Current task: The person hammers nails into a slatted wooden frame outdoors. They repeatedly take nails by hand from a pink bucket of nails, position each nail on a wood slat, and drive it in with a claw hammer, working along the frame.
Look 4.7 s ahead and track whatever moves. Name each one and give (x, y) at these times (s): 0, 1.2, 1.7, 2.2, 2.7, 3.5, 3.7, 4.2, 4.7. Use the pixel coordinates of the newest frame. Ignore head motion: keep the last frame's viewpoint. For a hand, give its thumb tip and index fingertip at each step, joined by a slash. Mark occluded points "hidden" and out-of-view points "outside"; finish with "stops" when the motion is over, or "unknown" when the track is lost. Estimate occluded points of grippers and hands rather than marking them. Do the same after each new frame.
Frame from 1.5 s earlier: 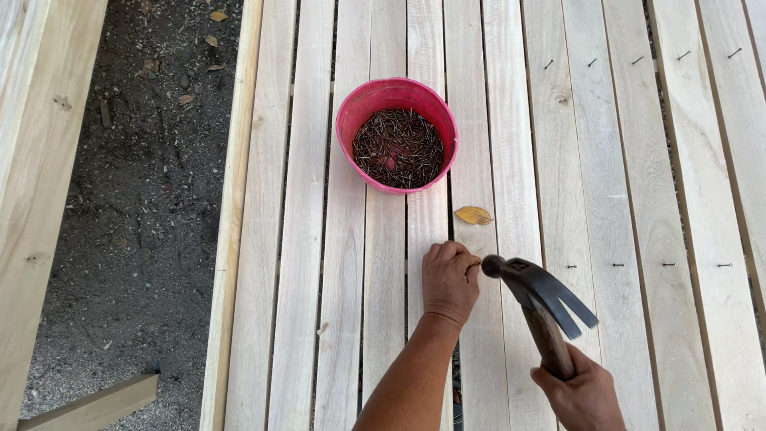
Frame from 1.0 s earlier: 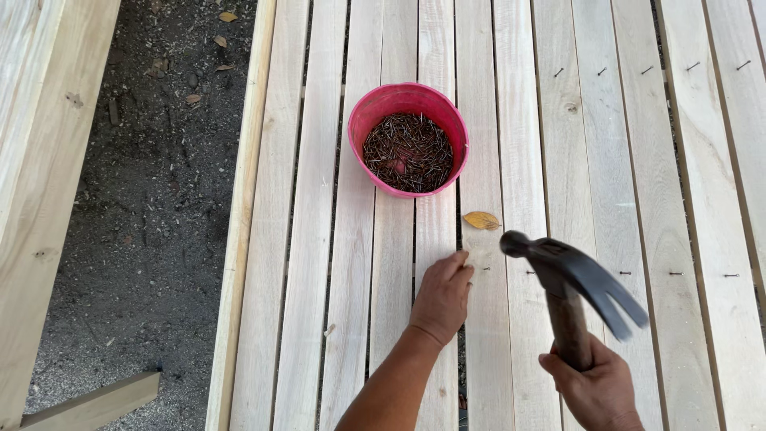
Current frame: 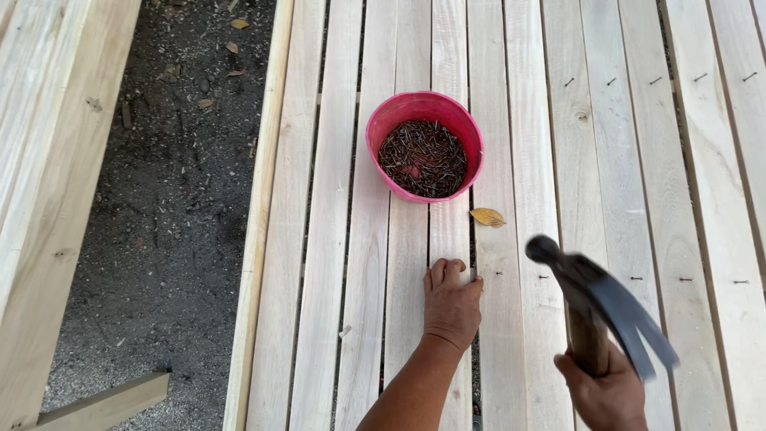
claw hammer with wooden handle: (584, 309) (547, 316) (500, 334) (504, 334) (506, 329) (503, 326) (504, 322) (504, 319) (517, 315)
small dark nail: hidden hidden hidden (440, 175) (429, 165) (445, 230) (447, 239) (450, 273) (452, 276)
left hand: (477, 292)/(480, 285) (445, 209)/(456, 201) (439, 189)/(440, 176) (441, 173)/(441, 171) (425, 164)/(435, 157) (442, 225)/(444, 221) (447, 242)/(444, 237) (448, 272)/(446, 272) (450, 278)/(449, 277)
right hand: (557, 353)/(570, 348) (559, 375)/(566, 355) (528, 375)/(531, 365) (529, 375)/(534, 370) (531, 374)/(538, 361) (528, 366)/(535, 356) (529, 366)/(536, 352) (527, 369)/(531, 363) (517, 380)/(526, 374)

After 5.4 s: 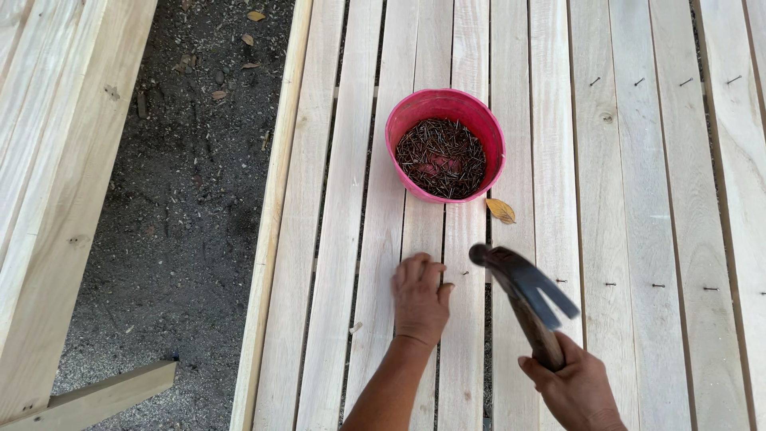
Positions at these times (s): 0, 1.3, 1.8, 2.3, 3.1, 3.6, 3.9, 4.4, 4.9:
claw hammer with wooden handle: (525, 302) (511, 302) (543, 327) (524, 297) (502, 302) (507, 298) (509, 294) stops
small dark nail: hidden hidden hidden hidden hidden (446, 167) (412, 217) (424, 269) (412, 262)
left hand: (453, 284)/(440, 265) (449, 283)/(417, 247) (449, 284)/(416, 249) (439, 217)/(444, 188) (452, 196)/(460, 192) (444, 163)/(450, 159) (411, 214)/(413, 210) (419, 268)/(421, 267) (405, 270)/(411, 248)
right hand: (523, 356)/(533, 348) (512, 363)/(522, 355) (530, 374)/(543, 371) (514, 350)/(526, 352) (505, 351)/(515, 345) (507, 346)/(515, 345) (508, 343)/(520, 336) stops

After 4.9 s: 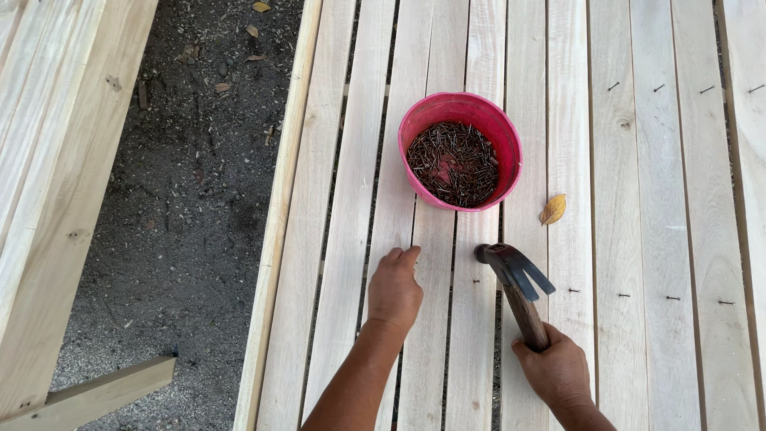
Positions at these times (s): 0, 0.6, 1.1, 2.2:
claw hammer with wooden handle: (517, 293) (520, 292) (519, 291) (497, 313)
small dark nail: (416, 263) (430, 272) (435, 277) (439, 272)
left hand: (409, 271)/(416, 250) (426, 270)/(427, 271) (431, 278)/(432, 274) (438, 275)/(436, 274)
right hand: (516, 344)/(526, 341) (518, 343)/(529, 340) (517, 343)/(529, 339) (495, 358)/(507, 357)

